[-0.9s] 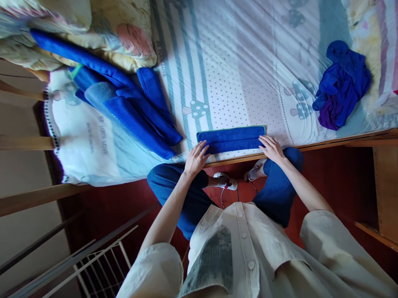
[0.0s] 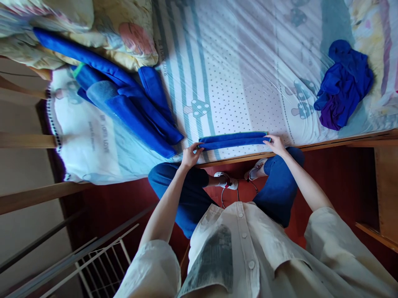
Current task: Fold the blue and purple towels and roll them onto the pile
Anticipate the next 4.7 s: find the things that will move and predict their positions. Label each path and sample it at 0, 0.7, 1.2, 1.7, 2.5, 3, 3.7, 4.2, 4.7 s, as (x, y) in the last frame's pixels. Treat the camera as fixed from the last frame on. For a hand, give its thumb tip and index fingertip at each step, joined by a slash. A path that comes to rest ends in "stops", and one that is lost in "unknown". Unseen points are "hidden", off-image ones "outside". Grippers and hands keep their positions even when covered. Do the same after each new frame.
blue towel with green trim: (234, 140) (232, 139) (232, 138) (236, 137) (192, 127) (5, 104) (68, 115) (80, 111) (114, 129)
left hand: (201, 148)/(202, 144) (198, 139)/(198, 142) (212, 156)/(213, 153) (224, 156)/(224, 153) (219, 141)/(212, 137) (102, 129)/(96, 131) (118, 131)/(111, 134) (117, 140)/(68, 143) (143, 153)/(126, 144)
right hand: (263, 140)/(261, 138) (260, 130)/(267, 135) (241, 137)/(239, 126) (213, 146)/(205, 133) (173, 139)/(169, 131) outside outside outside (271, 136)/(279, 124)

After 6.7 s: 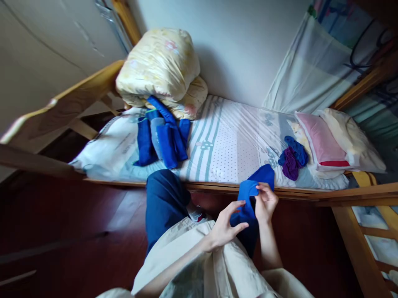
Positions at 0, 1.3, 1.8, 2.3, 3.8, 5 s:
plain blue towel with white tag: (251, 195) (246, 196) (220, 204) (151, 199) (211, 215) (218, 217)
left hand: (246, 220)/(245, 204) (215, 224)/(220, 223) unknown
right hand: (256, 190)/(256, 190) (225, 224)/(224, 229) (240, 229)/(246, 231) (204, 236)/(208, 218) (206, 215)/(207, 215) (223, 221)/(225, 223)

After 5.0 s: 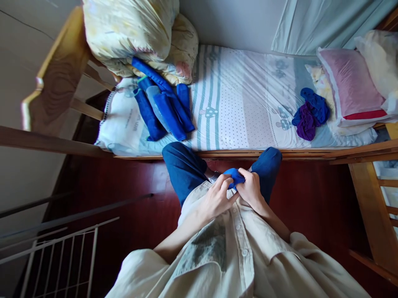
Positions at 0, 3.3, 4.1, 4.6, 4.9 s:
plain blue towel with white tag: (233, 177) (240, 148) (246, 90) (244, 118) (244, 118)
left hand: (234, 188)/(234, 182) (132, 138)/(133, 137) (183, 93)/(187, 91) (198, 132)/(201, 134) (197, 134)/(200, 138)
right hand: (238, 180)/(240, 182) (338, 155)/(335, 157) (304, 109)/(300, 109) (281, 138)/(276, 137) (283, 138)/(279, 137)

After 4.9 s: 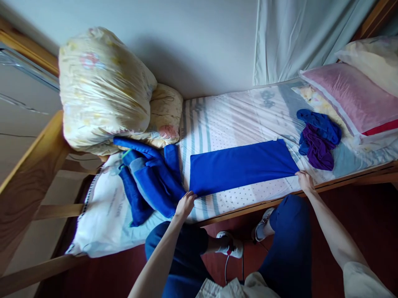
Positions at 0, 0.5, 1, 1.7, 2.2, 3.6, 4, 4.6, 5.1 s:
left hand: (192, 197)/(197, 198) (213, 186)/(214, 177) (222, 187)/(221, 177) (223, 187)/(221, 177) (223, 187)/(221, 177) (195, 185)/(199, 179) (236, 189)/(239, 179) (205, 165)/(203, 159) (226, 181)/(225, 172)
right hand: (296, 174)/(291, 174) (267, 171)/(264, 163) (235, 180)/(229, 174) (292, 165)/(292, 159) (245, 179)/(246, 169) (242, 182)/(243, 173) stops

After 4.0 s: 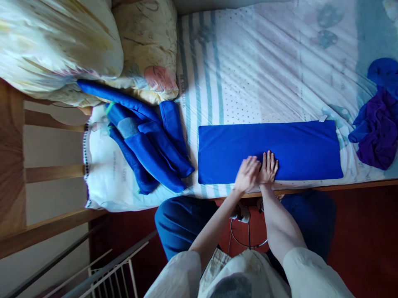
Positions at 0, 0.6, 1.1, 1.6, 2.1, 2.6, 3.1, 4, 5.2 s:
plain blue towel with white tag: (270, 151) (270, 151) (270, 151) (270, 151) (270, 151) (270, 151) (270, 151) (270, 151) (280, 160)
left hand: (253, 172)/(257, 160) (216, 137)/(214, 127) (241, 160)/(240, 148) (242, 159)/(240, 147) (242, 159)/(241, 147) (242, 159)/(241, 147) (242, 159)/(240, 147) (242, 194)/(240, 180) (262, 129)/(264, 120)
right hand: (260, 163)/(262, 152) (259, 164)/(262, 152) (259, 164)/(261, 152) (253, 158)/(251, 146) (321, 128)/(327, 120) (293, 141)/(294, 128) (320, 152)/(322, 141) (268, 182)/(267, 183) (268, 177)/(266, 181)

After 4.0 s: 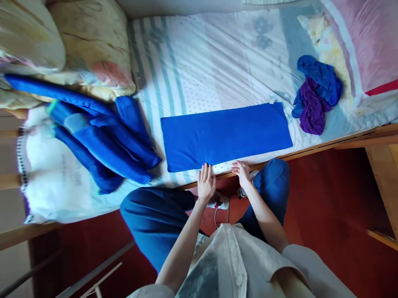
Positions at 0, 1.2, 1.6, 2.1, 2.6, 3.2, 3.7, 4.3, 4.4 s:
plain blue towel with white tag: (228, 136) (232, 134) (231, 134) (225, 147) (229, 152) (197, 178) (193, 288) (219, 185) (214, 160)
left hand: (214, 176)/(212, 165) (226, 116)/(227, 109) (225, 108)/(226, 110) (211, 103)/(218, 103) (84, 15)/(122, 45) unknown
right hand: (235, 159)/(234, 160) (235, 156)/(234, 160) (235, 157)/(234, 160) (252, 172)/(251, 172) (321, 142)/(320, 125) outside/(370, 76) (327, 207)/(324, 171) (272, 131)/(279, 118) (268, 107)/(277, 97)

